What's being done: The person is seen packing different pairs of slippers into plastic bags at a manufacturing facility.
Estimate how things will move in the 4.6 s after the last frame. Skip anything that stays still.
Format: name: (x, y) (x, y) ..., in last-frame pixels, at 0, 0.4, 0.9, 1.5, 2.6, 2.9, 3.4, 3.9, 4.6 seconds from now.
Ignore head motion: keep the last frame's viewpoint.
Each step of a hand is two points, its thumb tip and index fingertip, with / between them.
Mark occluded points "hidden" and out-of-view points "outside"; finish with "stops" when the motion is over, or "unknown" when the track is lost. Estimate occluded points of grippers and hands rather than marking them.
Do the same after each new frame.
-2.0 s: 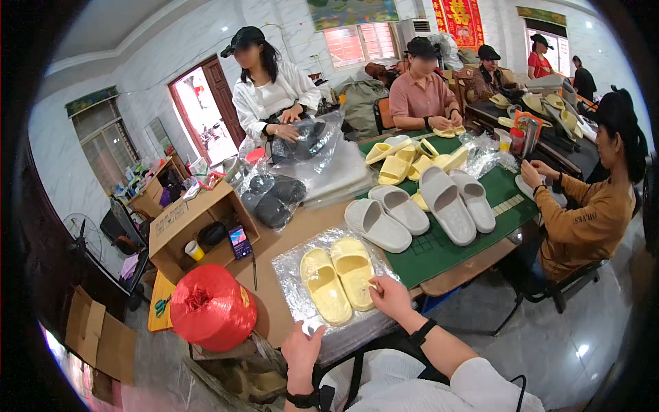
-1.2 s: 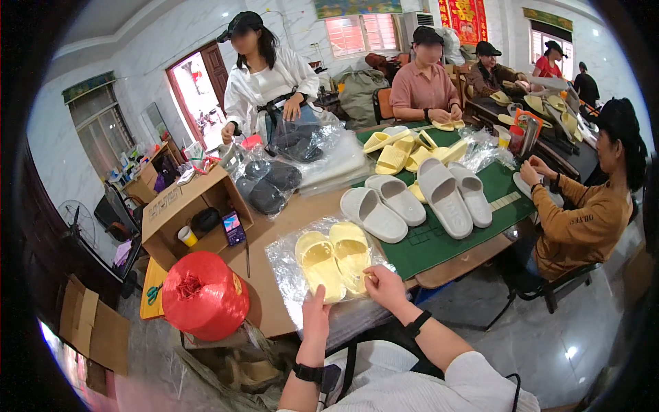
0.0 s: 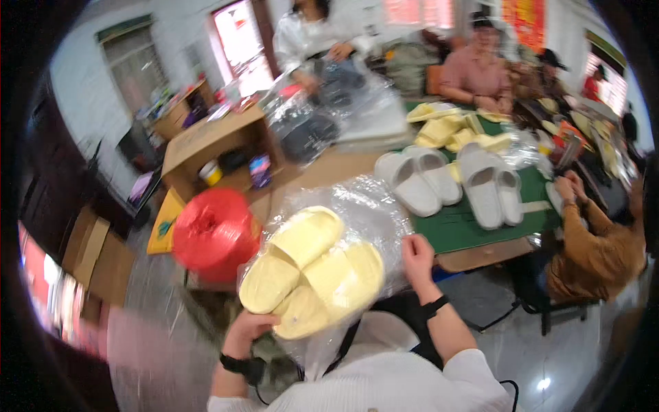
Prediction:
bagged pair of yellow slippers: (311, 273) (217, 337) hidden hidden hidden hidden hidden hidden hidden
pair of light grey slippers: (489, 186) (489, 186) (489, 186) (489, 186) (493, 186) (492, 185) (491, 181) (431, 166) (355, 230)
left hand: (277, 321)/(278, 294) (196, 359)/(201, 350) (235, 293)/(233, 280) (262, 315)/(254, 318) (353, 269)/(347, 249) (352, 269)/(346, 249) (351, 269)/(345, 250) (353, 268)/(346, 249) (348, 273)/(344, 257)
right hand: (406, 240)/(405, 241) (406, 237)/(406, 236) (396, 246)/(399, 244) (403, 244)/(405, 243) (493, 210)/(513, 204) (498, 205)/(519, 205) (499, 200)/(506, 198) (460, 196)/(457, 177) (395, 241)/(400, 219)

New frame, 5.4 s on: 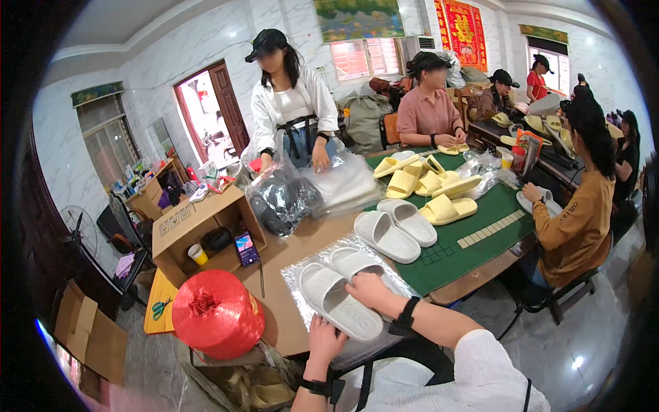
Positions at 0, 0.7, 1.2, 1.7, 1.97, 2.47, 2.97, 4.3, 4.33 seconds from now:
pair of light grey slippers: (348, 291) (368, 298) (466, 287) (467, 291) (462, 294) (416, 316) (418, 322) (460, 263) (460, 263)
stack of clear plastic bags with pink edges: hidden hidden hidden hidden hidden hidden hidden (491, 180) (488, 196)
clear plastic bag: hidden hidden (346, 289) (343, 289) (344, 291) (337, 288) (338, 288) (367, 286) (367, 286)
left hand: (347, 330)/(339, 315) (356, 335)/(342, 312) (356, 324)/(342, 301) (360, 329)/(359, 314) (355, 321)/(357, 314) (342, 314)/(342, 310) (353, 315)/(345, 313) (373, 323)/(370, 304) (378, 312)/(375, 296)
right hand: (347, 289)/(355, 288) (382, 298)/(391, 300) (467, 290)/(462, 285) (470, 295)/(466, 289) (466, 297)/(461, 292) (434, 321)/(434, 315) (422, 328)/(433, 328) (501, 243)/(493, 239) (505, 244)/(496, 236)

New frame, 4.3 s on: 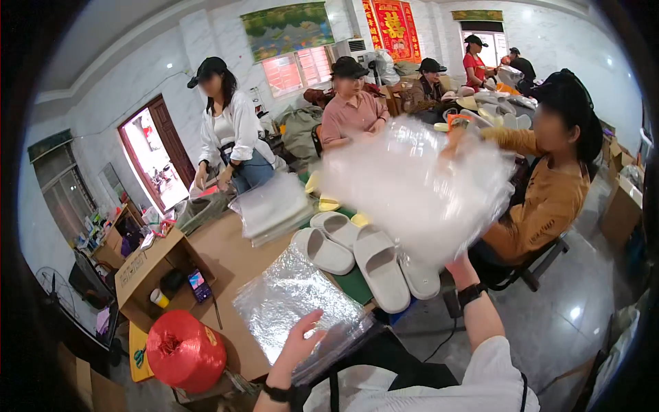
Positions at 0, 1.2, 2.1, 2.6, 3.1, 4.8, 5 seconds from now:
stack of clear plastic bags with pink edges: (417, 191) (413, 242) (291, 326) (284, 335) (298, 324) (294, 316) (294, 316)
left hand: (323, 327)/(320, 312) (384, 268)/(389, 266) (196, 315)/(199, 310) (207, 272)/(207, 270) (285, 278)/(281, 258) (259, 350)/(241, 339) (274, 345)/(247, 329)
right hand: (445, 234)/(434, 229) (404, 284)/(384, 282) (353, 367)/(331, 369) (308, 382)/(293, 383) (327, 366)/(318, 371) (334, 306)/(337, 278) (337, 301)/(336, 275)

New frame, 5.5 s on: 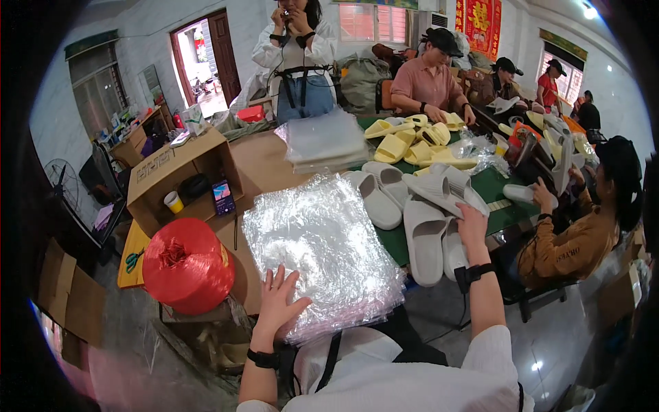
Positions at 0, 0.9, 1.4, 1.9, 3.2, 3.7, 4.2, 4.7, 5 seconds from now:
pair of light grey slippers: (435, 241) (421, 238) (428, 239) (389, 254) (452, 280) (427, 296) (386, 312) (382, 303) (360, 277)
clear plastic bag: hidden hidden hidden hidden (316, 255) (319, 253) (316, 247) (325, 250) (333, 255)
pair of light grey slippers: (448, 191) (427, 199) stops
right hand: (460, 223)/(458, 205) (439, 220)/(448, 204) (437, 226)/(435, 223) (398, 246)/(401, 244) (461, 281)/(458, 274) (435, 300)/(431, 291) (399, 323)/(397, 305) (384, 308)/(393, 306) (373, 295)/(377, 290)

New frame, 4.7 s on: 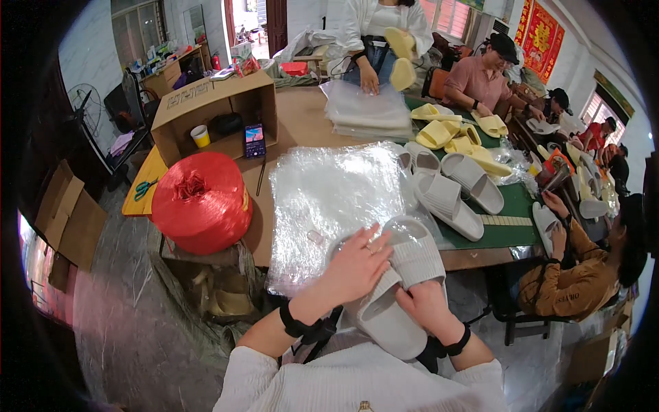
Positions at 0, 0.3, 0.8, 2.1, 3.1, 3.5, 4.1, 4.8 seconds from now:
pair of light grey slippers: (396, 284) (380, 253) (356, 207) (355, 214) (345, 215) (366, 203) (212, 332) hidden
clear plastic bag: (355, 216) (364, 223) (356, 222) (352, 221) (342, 216) (365, 204) (212, 334) hidden
left hand: (384, 263)/(390, 247) (397, 284)/(405, 264) (381, 296)/(390, 276) (292, 254)/(300, 254) (344, 245)/(343, 243) (356, 266)/(345, 241) (170, 347)/(177, 334) (225, 265)/(226, 263)
right hand: (397, 291)/(405, 290) (388, 274)/(393, 270) (352, 205)/(359, 210) (429, 234)/(424, 237) (378, 258)/(390, 236) (374, 279)/(372, 268) (385, 265)/(381, 261) (382, 268)/(379, 264)

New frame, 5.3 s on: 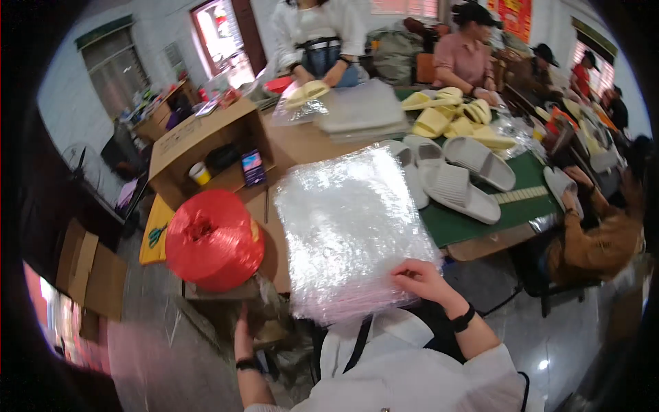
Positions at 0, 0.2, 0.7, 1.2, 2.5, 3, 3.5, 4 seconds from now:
pair of light grey slippers: (468, 179) (468, 179) (455, 173) (443, 186) (358, 253) (419, 234) (420, 322) (410, 303)
clear plastic bag: hidden hidden hidden hidden (313, 230) (328, 238) (332, 237) (349, 232)
left hand: (233, 325)/(243, 322) (252, 349)/(256, 349) (329, 292)/(321, 269) (338, 295)/(329, 274) (350, 293)/(338, 270) (348, 296)/(341, 272) (347, 259)/(349, 250) (378, 278)/(383, 257)
right hand: (385, 282)/(380, 278) (386, 283)/(380, 278) (456, 186)/(465, 172) (432, 187)/(437, 179) (358, 244)/(367, 230) (427, 222)/(424, 222) (437, 299)/(428, 281) (410, 296)/(414, 287)

